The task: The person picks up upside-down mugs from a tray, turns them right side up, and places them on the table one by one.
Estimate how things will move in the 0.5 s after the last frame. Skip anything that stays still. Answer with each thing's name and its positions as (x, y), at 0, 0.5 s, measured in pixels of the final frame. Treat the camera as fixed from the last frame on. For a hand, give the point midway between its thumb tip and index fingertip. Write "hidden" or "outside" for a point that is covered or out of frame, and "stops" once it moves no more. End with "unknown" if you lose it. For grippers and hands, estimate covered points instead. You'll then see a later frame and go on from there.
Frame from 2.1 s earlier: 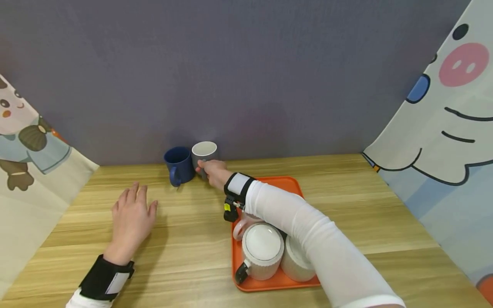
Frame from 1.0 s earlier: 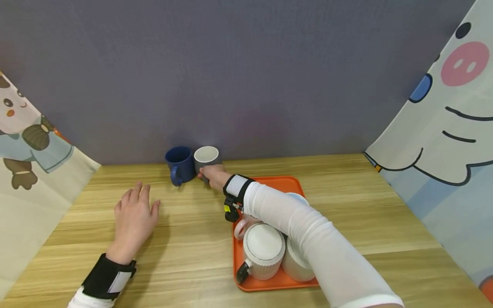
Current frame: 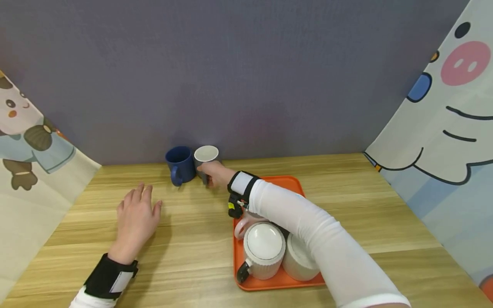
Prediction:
right hand: (201, 169) (204, 156)

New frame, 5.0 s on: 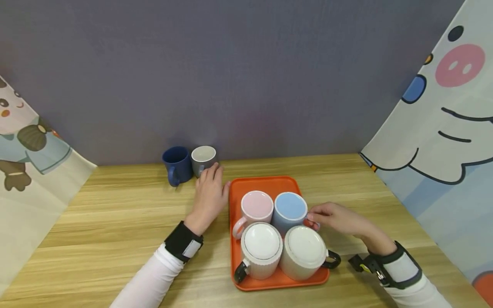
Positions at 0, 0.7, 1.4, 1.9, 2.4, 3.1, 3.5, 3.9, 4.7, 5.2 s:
light blue mug: (290, 212) (292, 203) (292, 179) (289, 165) (285, 155) (283, 140) (283, 135) (280, 134) (277, 134) (275, 133)
left hand: (227, 175) (228, 173) (242, 167) (255, 169) (270, 169) (284, 170) (285, 169) (282, 158) (278, 155) (273, 154)
right hand: (313, 224) (313, 207) (315, 183) (312, 170) (309, 160) (313, 148) (310, 146) (303, 149) (295, 155) (295, 153)

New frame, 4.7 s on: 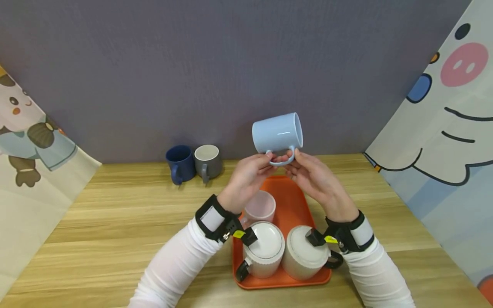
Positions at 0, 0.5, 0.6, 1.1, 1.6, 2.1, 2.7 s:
left hand: (279, 155) (274, 153) (274, 152) (274, 152) (272, 153) (271, 152) (265, 151)

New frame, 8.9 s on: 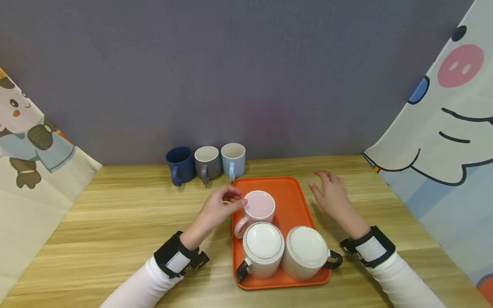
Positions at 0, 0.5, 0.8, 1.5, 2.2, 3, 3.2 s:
pink mug: (259, 210) (259, 210) (259, 210) (259, 209) (260, 209) (256, 185) (254, 173)
left hand: (245, 199) (246, 214) (247, 221) (249, 229) (249, 227) (247, 197) (246, 185)
right hand: (317, 179) (307, 179) (300, 179) (293, 181) (293, 179) (289, 169) (289, 168)

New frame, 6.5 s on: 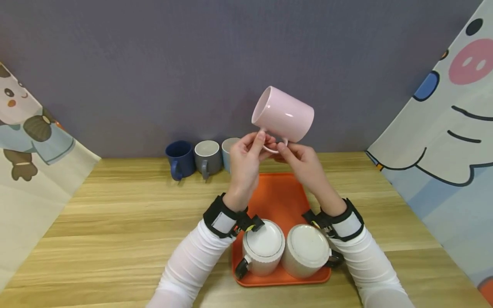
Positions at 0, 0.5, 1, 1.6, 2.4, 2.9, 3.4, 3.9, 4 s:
pink mug: (283, 115) (280, 115) (278, 118) (276, 121) (276, 120) (276, 119) (285, 117) (280, 127) (278, 129)
left hand: (269, 133) (272, 135) (271, 138) (274, 141) (280, 144) (270, 149) (252, 149) (236, 158) (233, 161)
right hand: (278, 147) (280, 145) (281, 143) (287, 143) (296, 138) (297, 137) (303, 135) (293, 140) (291, 141)

